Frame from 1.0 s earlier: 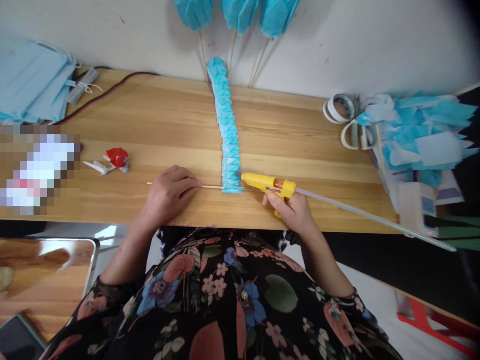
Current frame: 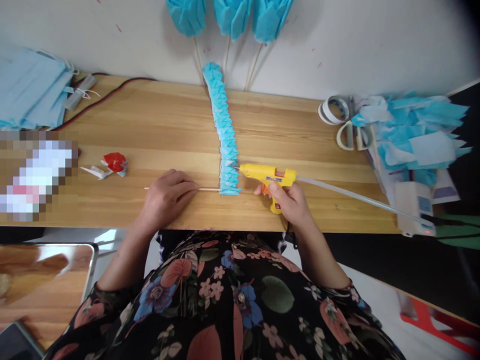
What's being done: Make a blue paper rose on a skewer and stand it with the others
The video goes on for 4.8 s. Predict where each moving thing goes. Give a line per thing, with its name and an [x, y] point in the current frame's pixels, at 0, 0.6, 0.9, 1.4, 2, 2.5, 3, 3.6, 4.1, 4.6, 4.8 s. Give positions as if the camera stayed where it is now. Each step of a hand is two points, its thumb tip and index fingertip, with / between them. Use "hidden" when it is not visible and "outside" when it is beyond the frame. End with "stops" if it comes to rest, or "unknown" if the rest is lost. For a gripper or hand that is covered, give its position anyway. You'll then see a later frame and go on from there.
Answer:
yellow hot glue gun: [270, 177] [261, 179] [260, 179] [263, 180] [264, 182] [287, 178] [286, 178] [288, 177] [287, 177] [280, 189] [279, 189]
wooden skewer: [200, 189] [201, 190] [200, 190] [200, 190] [200, 190] [201, 188] [203, 177] stops
left hand: [195, 188]/[198, 190] [196, 188]/[198, 190] [195, 188]/[199, 191] [195, 188]/[198, 190] [196, 189]/[198, 190] [195, 188]/[198, 189] [197, 175]/[201, 179] [201, 179]/[204, 182] stops
right hand: [268, 183]/[257, 193] [257, 187]/[252, 198] [256, 186]/[252, 198] [260, 188]/[257, 200] [261, 190]/[260, 200] [283, 184]/[270, 190] [285, 184]/[270, 190] [287, 182]/[271, 187] [285, 181]/[271, 186] [280, 199]/[267, 202] [279, 200]/[265, 202]

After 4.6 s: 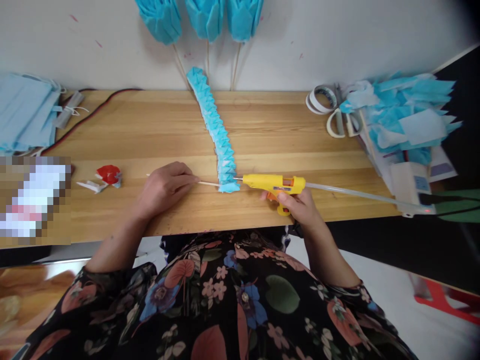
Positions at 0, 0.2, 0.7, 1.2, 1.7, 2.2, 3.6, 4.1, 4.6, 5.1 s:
yellow hot glue gun: [275, 184] [273, 184] [268, 200] [265, 199] [265, 186] [264, 181] [277, 180] [282, 182] stops
right hand: [275, 194]/[263, 198] [274, 195]/[262, 198] [265, 210]/[257, 214] [260, 209]/[255, 212] [261, 194]/[255, 206] [261, 186]/[255, 202] [278, 183]/[266, 200] [284, 188]/[268, 199] stops

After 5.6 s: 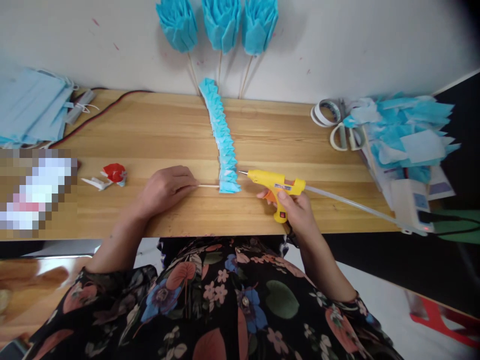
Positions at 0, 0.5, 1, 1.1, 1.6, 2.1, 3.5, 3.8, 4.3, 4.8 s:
yellow hot glue gun: [277, 184] [258, 183] [257, 183] [256, 183] [262, 184] [263, 185] [285, 180] stops
right hand: [276, 191]/[262, 194] [256, 189]/[251, 201] [254, 190]/[251, 203] [254, 190]/[251, 203] [258, 192]/[255, 205] [259, 191]/[257, 205] [286, 185]/[272, 191] stops

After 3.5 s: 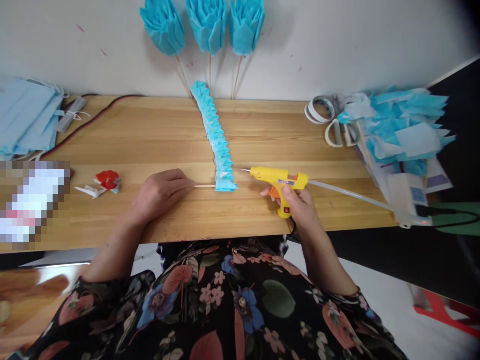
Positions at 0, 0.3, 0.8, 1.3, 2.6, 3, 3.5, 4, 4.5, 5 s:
yellow hot glue gun: [280, 180] [279, 180] [278, 180] [278, 180] [278, 181] [277, 181] [263, 184] [261, 187] stops
blue pleated paper strip: [217, 136] [216, 138] [217, 140] [218, 143] stops
right hand: [280, 185]/[267, 192] [279, 185]/[266, 191] [278, 186]/[267, 191] [278, 186]/[266, 192] [277, 186]/[264, 193] [275, 187]/[263, 194] [261, 190]/[253, 200] [257, 194]/[253, 204] [255, 196]/[254, 206] [256, 196]/[255, 208]

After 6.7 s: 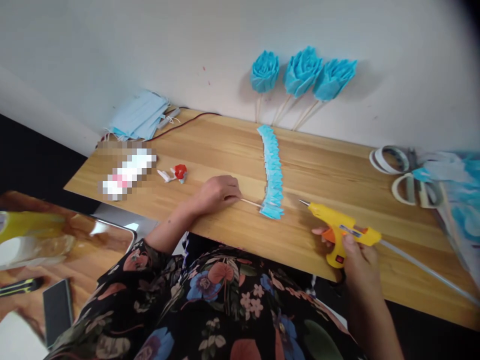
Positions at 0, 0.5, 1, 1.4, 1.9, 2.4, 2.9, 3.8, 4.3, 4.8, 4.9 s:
yellow hot glue gun: [342, 226] [342, 224] [321, 213] [314, 209] [306, 209] stops
right hand: [340, 232]/[322, 233] [336, 231]/[320, 234] [322, 217]/[303, 224] [312, 213]/[295, 222] [303, 215]/[293, 226] [308, 213]/[294, 224] [303, 216]/[293, 226] [304, 216]/[295, 229] [305, 215]/[296, 229] stops

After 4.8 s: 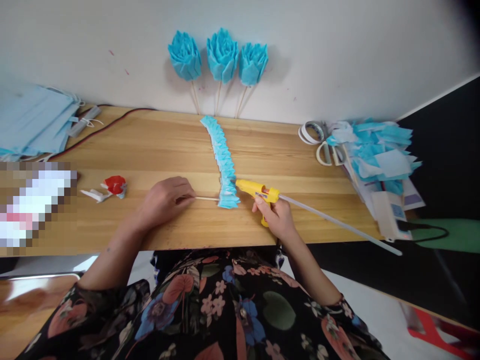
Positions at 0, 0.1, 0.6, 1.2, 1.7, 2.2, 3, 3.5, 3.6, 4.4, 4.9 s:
yellow hot glue gun: [258, 191] [258, 191] [265, 191] [282, 190] stops
right hand: [256, 198]/[255, 213] [255, 198]/[255, 213] [262, 200]/[260, 199] [282, 195]/[268, 199] stops

